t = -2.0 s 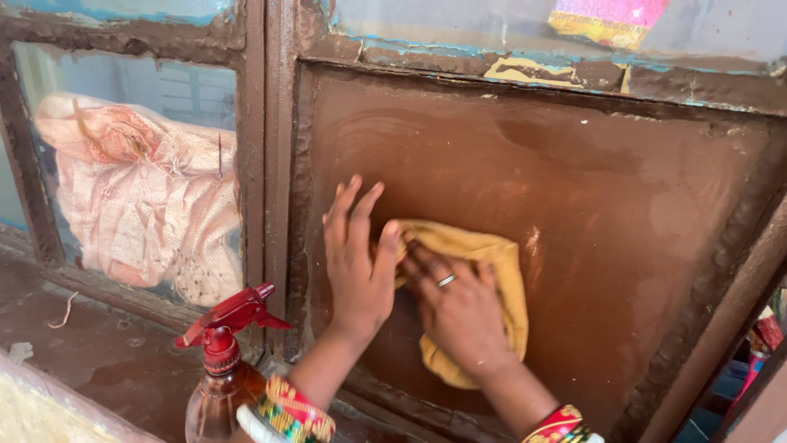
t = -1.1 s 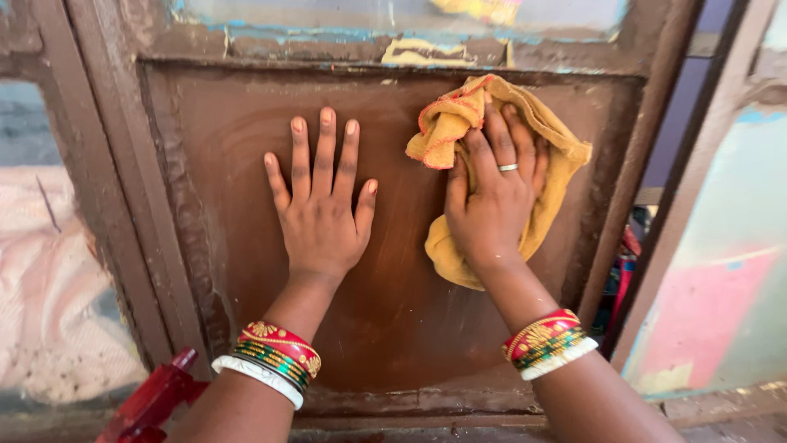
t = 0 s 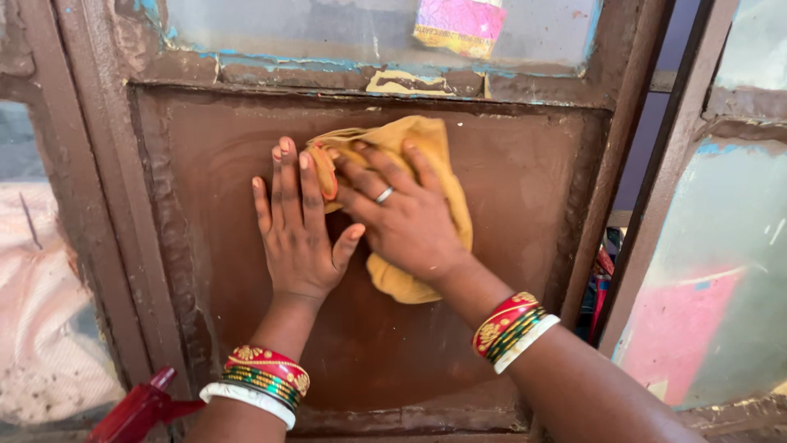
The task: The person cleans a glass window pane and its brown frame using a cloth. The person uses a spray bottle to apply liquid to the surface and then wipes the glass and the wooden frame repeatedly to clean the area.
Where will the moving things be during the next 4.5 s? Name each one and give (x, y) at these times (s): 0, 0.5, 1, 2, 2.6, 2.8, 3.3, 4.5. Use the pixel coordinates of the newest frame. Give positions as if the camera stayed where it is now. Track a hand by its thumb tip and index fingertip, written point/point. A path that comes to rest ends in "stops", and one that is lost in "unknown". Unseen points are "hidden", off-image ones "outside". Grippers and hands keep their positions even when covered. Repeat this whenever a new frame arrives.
yellow cloth: (401, 203) (520, 217) (503, 229) (400, 285) (372, 267) (312, 251) (303, 297) (348, 371)
left hand: (364, 225)/(301, 154) (356, 212)/(311, 162) (352, 263)/(309, 220) (324, 278)/(286, 234) (338, 324)/(339, 296) (297, 320)/(284, 297) (260, 269)/(208, 235) (315, 330)/(271, 294)
right hand: (360, 220)/(342, 187) (478, 205)/(478, 183) (458, 215)/(461, 195) (364, 294)/(341, 266) (306, 272)/(305, 219) (252, 271)/(226, 227) (257, 326)/(225, 292) (299, 414)/(293, 380)

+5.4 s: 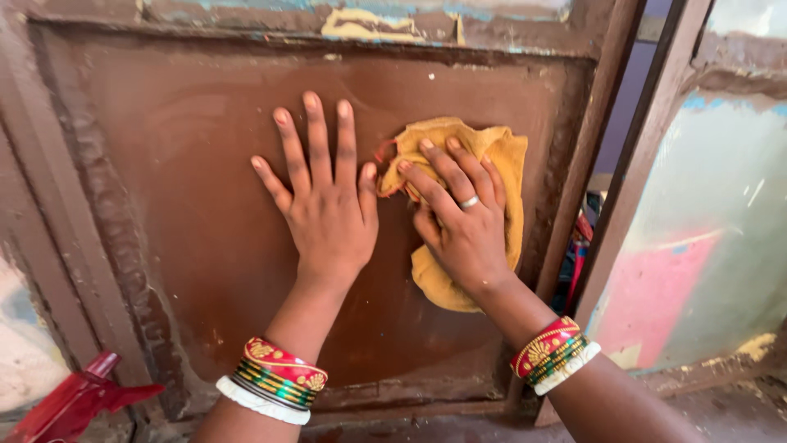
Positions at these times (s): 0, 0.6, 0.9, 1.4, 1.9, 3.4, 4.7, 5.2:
yellow cloth: (461, 207) outside outside outside outside outside outside outside
left hand: (372, 163)/(339, 104) outside outside outside outside outside outside outside
right hand: (422, 202)/(407, 163) outside outside outside outside outside outside outside

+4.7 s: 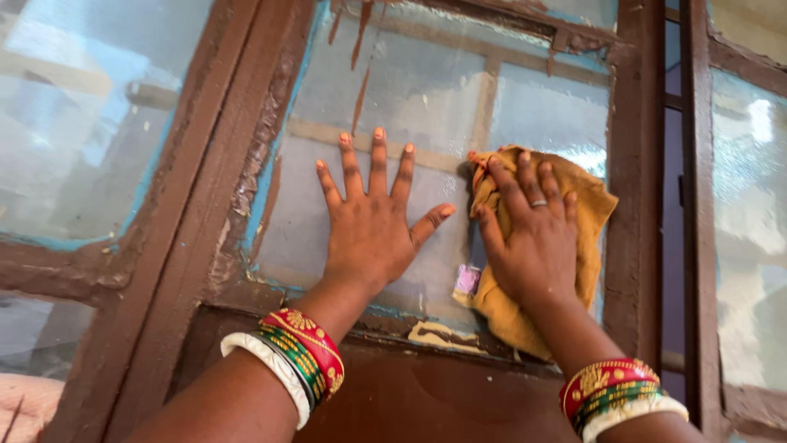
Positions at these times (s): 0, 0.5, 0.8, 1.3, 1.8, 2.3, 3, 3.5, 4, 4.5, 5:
yellow cloth: (536, 246) (538, 214) (504, 265) (495, 226) (493, 189) (495, 296) (577, 219) (589, 233) (595, 293) (595, 228) (566, 247)
left hand: (450, 209)/(407, 144) (441, 208)/(407, 146) (437, 218)/(406, 152) (389, 235)/(394, 170) (385, 228)/(365, 155) (382, 225)/(359, 155) (426, 204)/(370, 145) (427, 204)/(371, 146) (429, 210)/(389, 146) stops
right hand: (480, 211)/(494, 160) (490, 177)/(493, 137) (458, 230)/(456, 192) (443, 199)/(441, 158) (439, 154)/(445, 116) (443, 271)/(434, 227) (524, 193)/(525, 152) (539, 199)/(546, 161) (542, 251)/(550, 210) (540, 198)/(543, 160) (508, 210)/(516, 172)

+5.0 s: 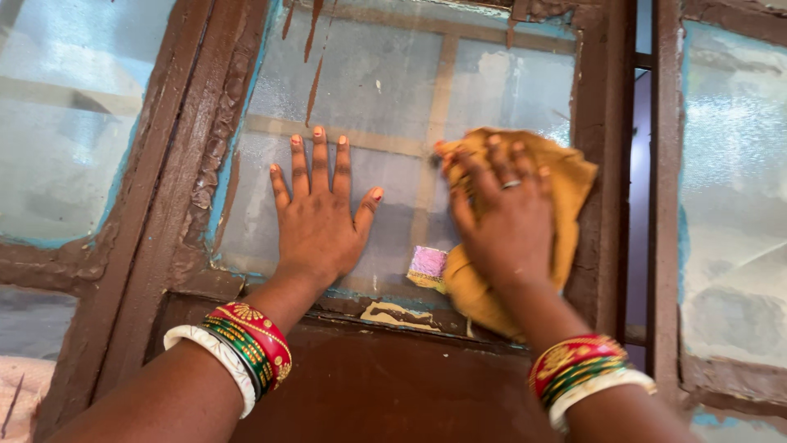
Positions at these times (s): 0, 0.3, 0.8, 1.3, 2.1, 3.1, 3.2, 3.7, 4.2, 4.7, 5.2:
yellow cloth: (516, 224) (452, 271) (475, 203) (455, 224) (453, 187) (435, 193) (434, 191) (402, 251) (479, 242) (493, 245) (475, 275)
left hand: (378, 192)/(340, 138) (361, 200)/(337, 143) (340, 204)/(334, 147) (342, 199)/(316, 138) (332, 199)/(307, 136) (330, 200)/(307, 142) (329, 200)/(306, 141) (329, 205)/(304, 140) (336, 207)/(306, 140) (334, 205)/(308, 141) (328, 209)/(301, 152)
right hand: (456, 190)/(464, 151) (397, 251)/(390, 205) (420, 177)/(423, 135) (397, 191)/(416, 157) (391, 161)/(411, 117) (373, 168)/(393, 120) (374, 160)/(393, 110) (341, 223)/(363, 164) (420, 220)/(422, 172) (442, 210)/(459, 160) (415, 259)/(415, 209)

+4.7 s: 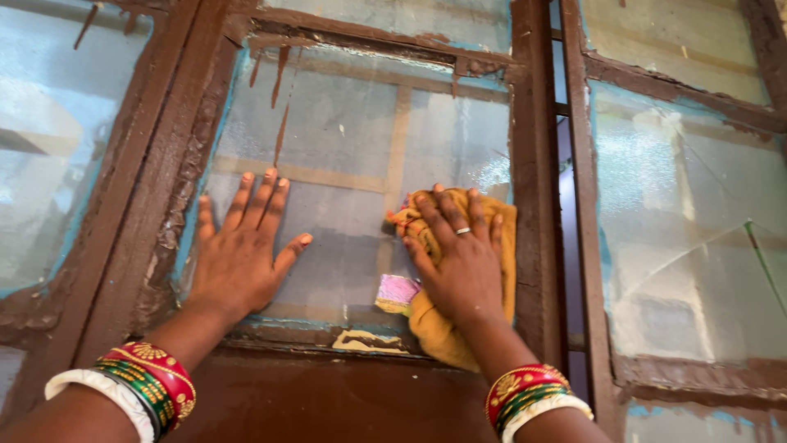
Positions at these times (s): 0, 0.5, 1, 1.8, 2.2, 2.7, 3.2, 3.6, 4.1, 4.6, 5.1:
yellow cloth: (457, 271) (443, 299) (475, 240) (360, 264) (464, 269) (405, 264) (457, 266) (467, 267) (378, 269) (474, 277) (388, 282)
left hand: (307, 240)/(280, 181) (301, 245)/(274, 191) (307, 242)/(277, 189) (306, 246)/(257, 186) (310, 245)/(263, 186) stops
right hand: (410, 241)/(422, 195) (387, 288)/(385, 241) (423, 213)/(432, 174) (308, 251)/(305, 201) (416, 236)/(419, 186) (342, 234)/(354, 210) (407, 240)/(406, 224) (414, 232)/(420, 219) (322, 245)/(317, 204) (421, 240)/(423, 215) (337, 244)/(341, 218)

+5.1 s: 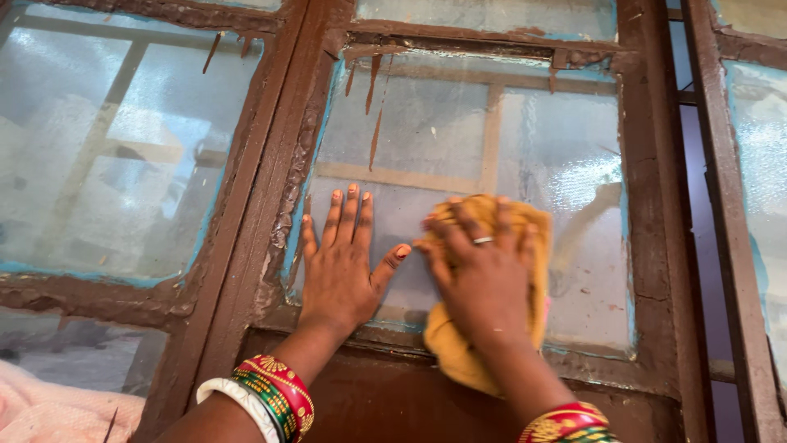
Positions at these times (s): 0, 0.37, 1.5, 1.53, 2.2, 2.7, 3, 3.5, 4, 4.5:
yellow cloth: (486, 288) (482, 288) (472, 330) (464, 327) (578, 347) (559, 342) (531, 332) (574, 252) (578, 269) (582, 267)
left hand: (407, 249)/(361, 193) (402, 247)/(360, 193) (400, 272)/(370, 215) (399, 271)/(370, 215) (399, 274)/(371, 217) (405, 276)/(371, 216) (404, 277)/(371, 212) (435, 241)/(398, 180) stops
right hand: (433, 248)/(436, 221) (422, 267)/(420, 236) (411, 298)/(417, 256) (405, 299)/(409, 258) (518, 320)/(509, 278) (501, 304)/(503, 264) (475, 314)/(460, 273) (516, 229)/(517, 193) (525, 237)/(532, 200) (529, 241)/(528, 204)

